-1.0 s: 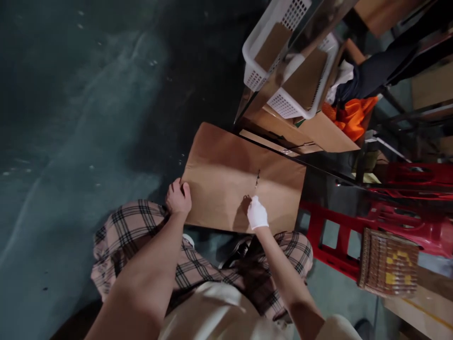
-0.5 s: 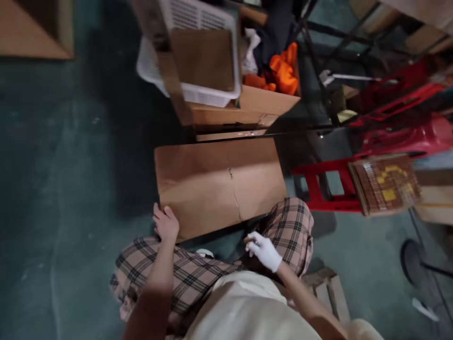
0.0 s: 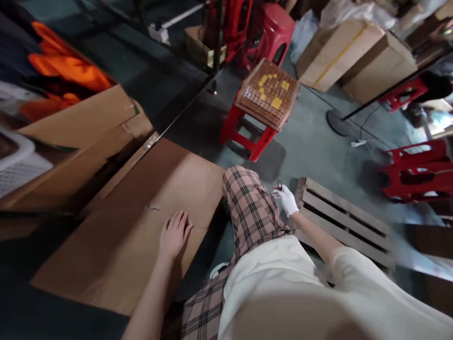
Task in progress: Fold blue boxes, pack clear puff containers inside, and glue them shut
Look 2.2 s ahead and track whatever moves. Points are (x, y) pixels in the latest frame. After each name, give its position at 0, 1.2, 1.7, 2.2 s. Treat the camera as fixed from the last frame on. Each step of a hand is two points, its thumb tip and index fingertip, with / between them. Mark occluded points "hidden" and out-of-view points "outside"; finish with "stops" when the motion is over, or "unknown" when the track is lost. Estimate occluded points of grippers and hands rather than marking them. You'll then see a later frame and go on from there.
brown paper package wrapping: (138, 227) (138, 227) (151, 226) (152, 230)
left hand: (192, 222)/(189, 214) (184, 227)/(181, 223) (184, 224)/(182, 227) outside

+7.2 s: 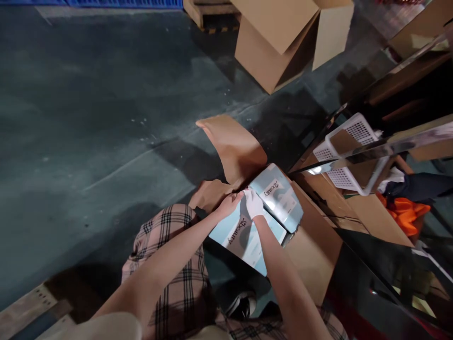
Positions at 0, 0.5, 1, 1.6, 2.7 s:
banded bundle of flat blue boxes: (245, 233) (243, 236) (245, 236) (247, 237) (253, 241)
left hand: (244, 190)/(243, 198) (243, 190)/(240, 199) (240, 180)/(248, 194) (245, 195)/(244, 198) (234, 246)/(240, 213)
right hand: (249, 188)/(246, 190) (241, 186)/(242, 192) (241, 220)/(247, 195) (255, 233)/(260, 208) (282, 283)/(292, 241)

